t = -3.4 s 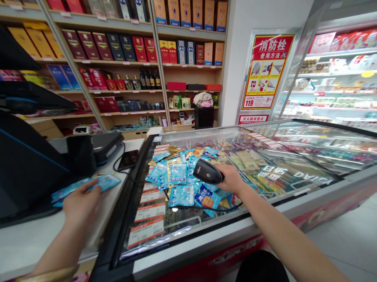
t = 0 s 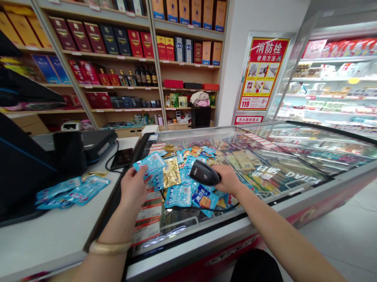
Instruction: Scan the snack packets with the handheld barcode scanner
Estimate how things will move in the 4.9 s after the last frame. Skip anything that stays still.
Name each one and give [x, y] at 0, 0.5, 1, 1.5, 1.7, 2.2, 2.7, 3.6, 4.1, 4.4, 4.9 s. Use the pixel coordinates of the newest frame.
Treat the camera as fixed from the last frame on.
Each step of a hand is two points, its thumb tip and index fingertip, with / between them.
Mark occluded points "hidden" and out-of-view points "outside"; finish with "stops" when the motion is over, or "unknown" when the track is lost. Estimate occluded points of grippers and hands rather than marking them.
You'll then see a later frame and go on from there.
black handheld barcode scanner: [204, 173] [205, 173] [205, 172] [204, 171] [204, 171] [203, 174] [202, 173] [206, 173] [207, 171] [206, 168] [199, 152]
light blue snack packet: [150, 164] [90, 178] [93, 178] [93, 178] [93, 178] [93, 178] [93, 178] [93, 178] hidden hidden hidden
gold snack packet: [171, 172] [171, 172] [171, 172] [177, 163] [180, 163] [181, 165] [181, 166] [137, 157] [65, 185] [78, 180] [78, 180]
left hand: [146, 166]/[142, 167] [95, 168]/[89, 176] unknown
right hand: [209, 181]/[206, 174] [209, 180]/[206, 174] [210, 180]/[206, 172] [210, 179]/[207, 173] [210, 179]/[207, 174] [208, 182]/[205, 175] [208, 182]/[205, 175] [210, 180]/[207, 175] [212, 178]/[209, 171] [212, 176]/[208, 169] [204, 161]/[201, 153]

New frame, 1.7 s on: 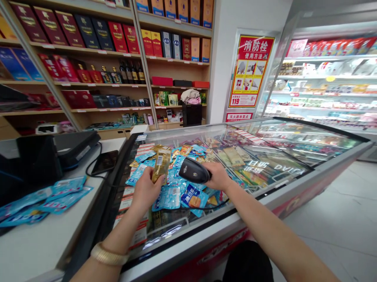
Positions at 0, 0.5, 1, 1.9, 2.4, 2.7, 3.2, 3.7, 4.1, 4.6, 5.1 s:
black handheld barcode scanner: [194, 171] [192, 173] [192, 173] [196, 172] [198, 170] [197, 167] [189, 152] [190, 156] [187, 159] [181, 166] [180, 166]
gold snack packet: [161, 165] [163, 168] [162, 169] [109, 163] [15, 201] [37, 192] stops
light blue snack packet: hidden hidden hidden [153, 182] [153, 182] [153, 182] [153, 179] [150, 180] [140, 173] stops
left hand: [163, 175]/[157, 175] [165, 175]/[160, 175] [165, 176]/[160, 176] [131, 168]/[123, 169] [73, 184]/[61, 187] [84, 181]/[75, 182] [156, 184]/[149, 173] [152, 186]/[144, 177] [137, 171]/[134, 169] [145, 174]/[137, 168] [142, 171]/[134, 165]
right hand: [200, 179]/[197, 174] [198, 181]/[195, 174] [198, 181]/[195, 175] [200, 180]/[197, 174] [203, 177]/[199, 170] [202, 175]/[198, 168] [194, 160]/[191, 153] [194, 163]/[192, 156] [192, 167]/[188, 160] [187, 172]/[182, 164] [186, 172]/[182, 165]

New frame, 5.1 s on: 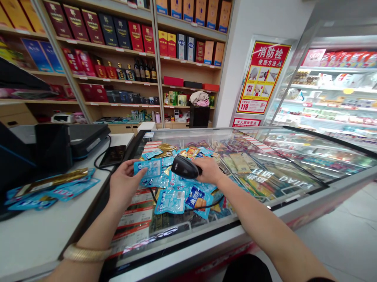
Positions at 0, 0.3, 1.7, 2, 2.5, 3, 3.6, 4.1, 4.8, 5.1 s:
light blue snack packet: [148, 168] [148, 168] [58, 168] [47, 179] [46, 186] stops
light blue snack packet: hidden hidden [146, 173] [146, 173] [146, 173] [149, 165] [155, 162] [153, 163] [154, 164] [126, 159]
left hand: [149, 168]/[141, 162] [148, 168]/[140, 163] [55, 172]/[49, 165] [53, 183]/[40, 173] [148, 177]/[136, 174] [148, 170]/[142, 167] [154, 164]/[150, 161] [151, 164]/[148, 160] [151, 164]/[148, 161] [123, 162]/[113, 157]

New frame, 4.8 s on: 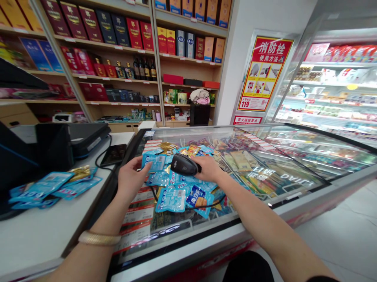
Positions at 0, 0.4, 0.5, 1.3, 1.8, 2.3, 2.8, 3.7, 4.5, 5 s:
light blue snack packet: [154, 162] [125, 158] [117, 160] [51, 178] [47, 179] stops
light blue snack packet: hidden hidden hidden [160, 162] [164, 160] [168, 160] [168, 162] [159, 159] stops
left hand: [152, 163]/[148, 159] [123, 160]/[114, 156] unknown

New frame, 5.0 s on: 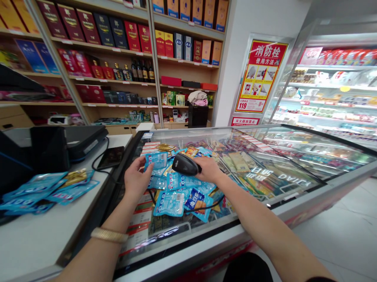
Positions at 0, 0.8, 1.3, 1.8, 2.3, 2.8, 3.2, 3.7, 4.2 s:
light blue snack packet: [156, 161] [155, 161] [95, 166] [66, 175] [31, 187] stops
light blue snack packet: hidden hidden [155, 169] [155, 169] [155, 169] [154, 168] [150, 161] stops
left hand: [153, 163]/[150, 157] [153, 163]/[151, 158] [83, 165]/[82, 160] unknown

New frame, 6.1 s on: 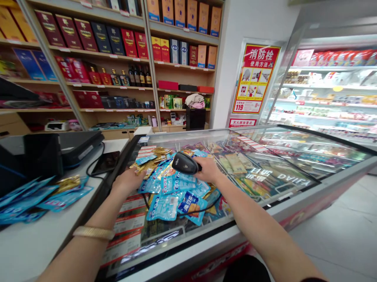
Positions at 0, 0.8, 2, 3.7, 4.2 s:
black handheld barcode scanner: [186, 164] [187, 163] [184, 168] [188, 164] [193, 158]
gold snack packet: [141, 168] hidden [153, 158] hidden hidden
right hand: [192, 173]/[189, 165] [191, 172]/[189, 164] [190, 177]/[188, 171] [192, 173]/[191, 166] [197, 167]/[195, 162]

